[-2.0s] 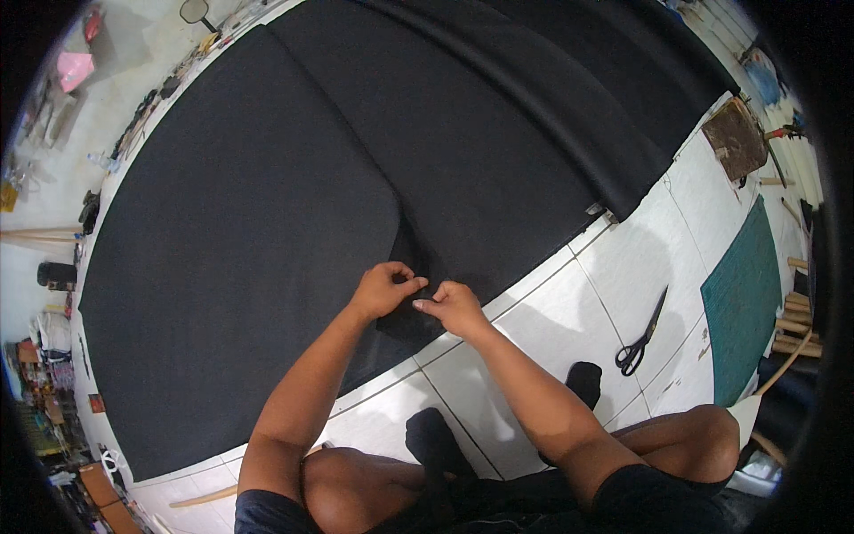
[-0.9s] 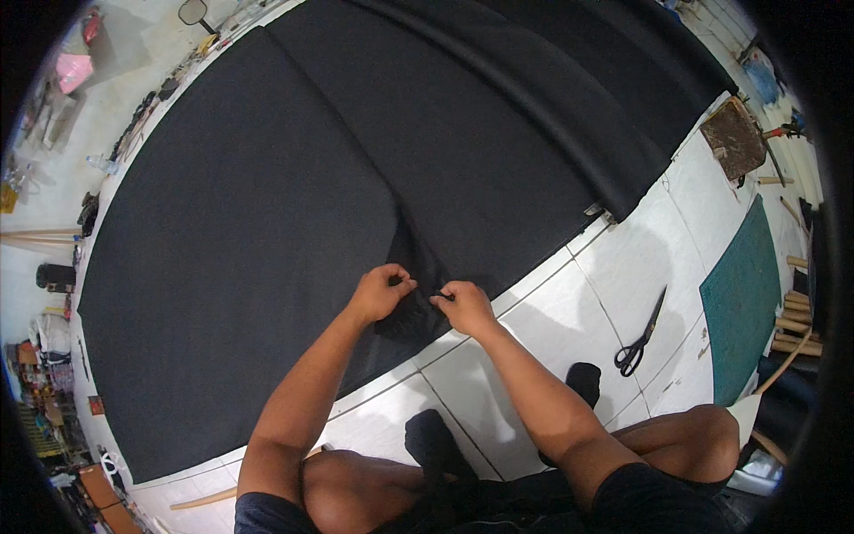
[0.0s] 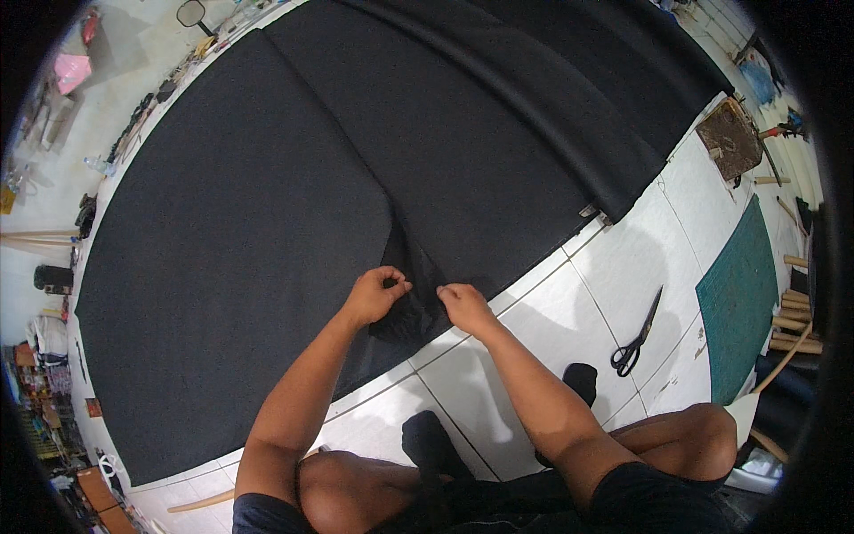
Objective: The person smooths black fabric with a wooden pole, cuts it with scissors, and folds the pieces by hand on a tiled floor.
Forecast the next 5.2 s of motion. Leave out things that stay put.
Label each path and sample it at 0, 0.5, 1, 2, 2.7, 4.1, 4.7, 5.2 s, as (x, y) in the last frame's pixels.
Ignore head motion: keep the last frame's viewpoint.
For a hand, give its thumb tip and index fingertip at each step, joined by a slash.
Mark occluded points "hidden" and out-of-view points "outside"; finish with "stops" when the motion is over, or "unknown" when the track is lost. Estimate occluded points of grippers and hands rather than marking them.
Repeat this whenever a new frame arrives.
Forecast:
right hand: (439, 291)/(442, 298) (432, 292)/(452, 294) (420, 303)/(431, 306) (410, 300)/(420, 308) (429, 299)/(441, 284) (424, 303)/(439, 294) (421, 307)/(435, 309) (419, 311)/(434, 304)

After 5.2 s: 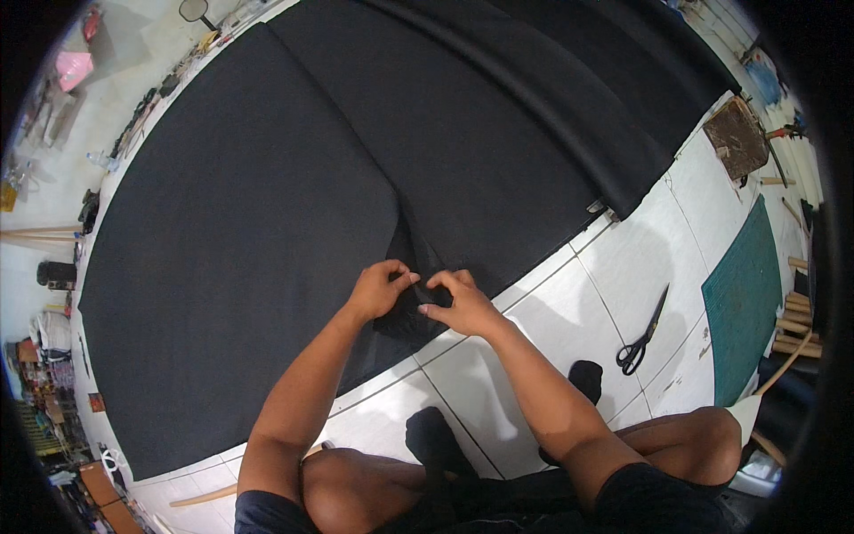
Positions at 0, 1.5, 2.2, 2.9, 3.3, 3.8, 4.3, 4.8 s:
right hand: (427, 306)/(442, 298) (404, 303)/(428, 295) (419, 299)/(447, 303) (422, 289)/(447, 282) (434, 290)/(448, 294) (406, 314)/(425, 308) (430, 290)/(439, 291) (407, 309)/(423, 306)

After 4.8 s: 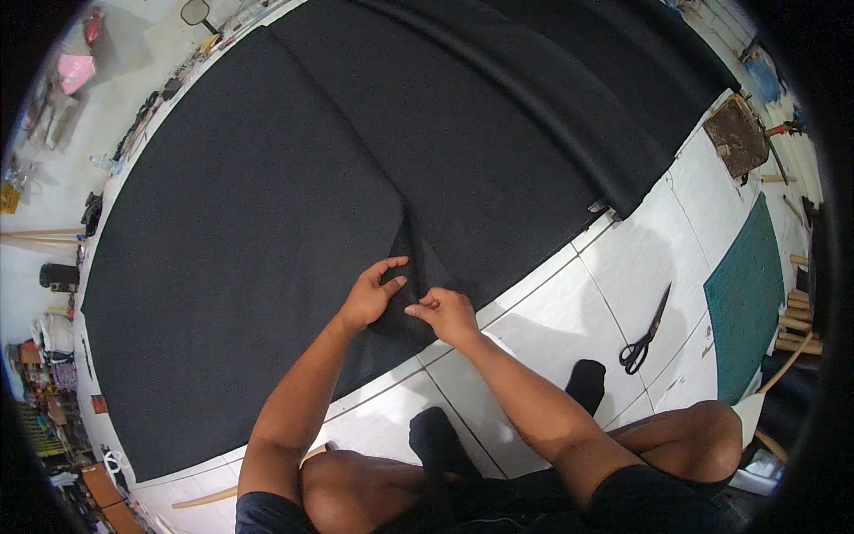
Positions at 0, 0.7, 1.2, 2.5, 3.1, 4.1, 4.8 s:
right hand: (409, 310)/(424, 307) (439, 277)/(458, 263) (414, 303)/(428, 309) (412, 294)/(439, 287) (409, 313)/(430, 297) (419, 296)/(433, 314) (418, 303)/(435, 296)

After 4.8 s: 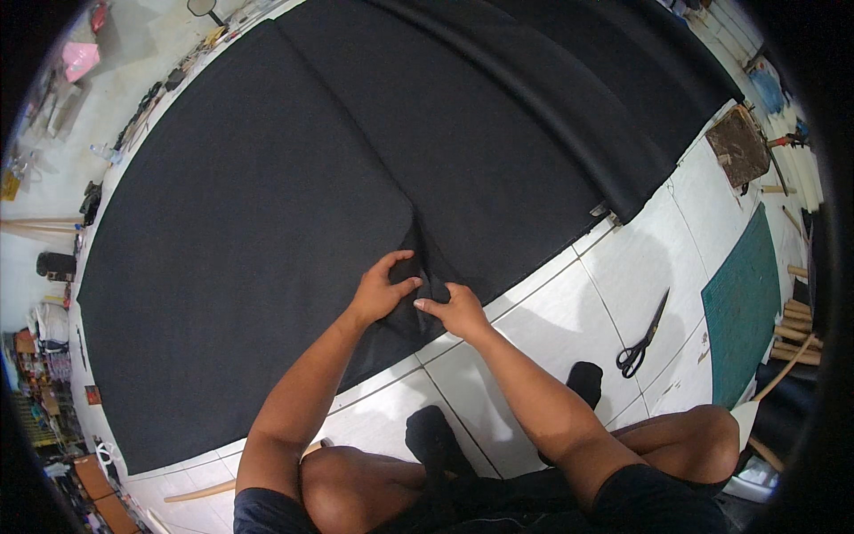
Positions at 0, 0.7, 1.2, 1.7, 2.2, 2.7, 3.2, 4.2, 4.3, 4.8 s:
left hand: (418, 282)/(410, 254) (414, 282)/(407, 257) (408, 279)/(407, 256) (402, 278)/(405, 259) (405, 279)/(405, 283) (402, 281)/(398, 287) (406, 282)/(404, 288) (417, 279)/(410, 279) stops
right hand: (418, 302)/(436, 295) (440, 292)/(462, 281) (416, 305)/(425, 306) (432, 293)/(453, 287) (408, 304)/(426, 300) (425, 279)/(444, 271) (411, 306)/(431, 298) (415, 292)/(439, 301) (414, 294)/(440, 302) (438, 294)/(460, 300)

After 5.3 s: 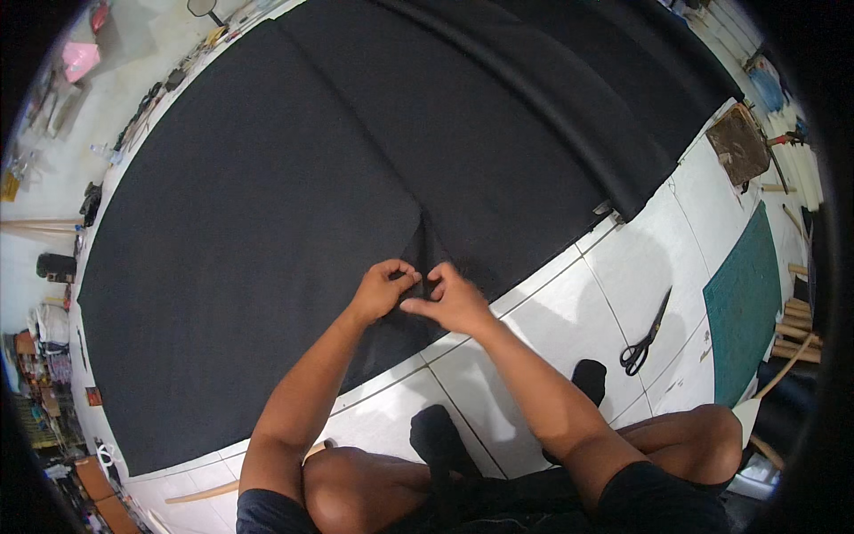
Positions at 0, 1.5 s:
right hand: (416, 296)/(437, 290) (440, 277)/(465, 260)

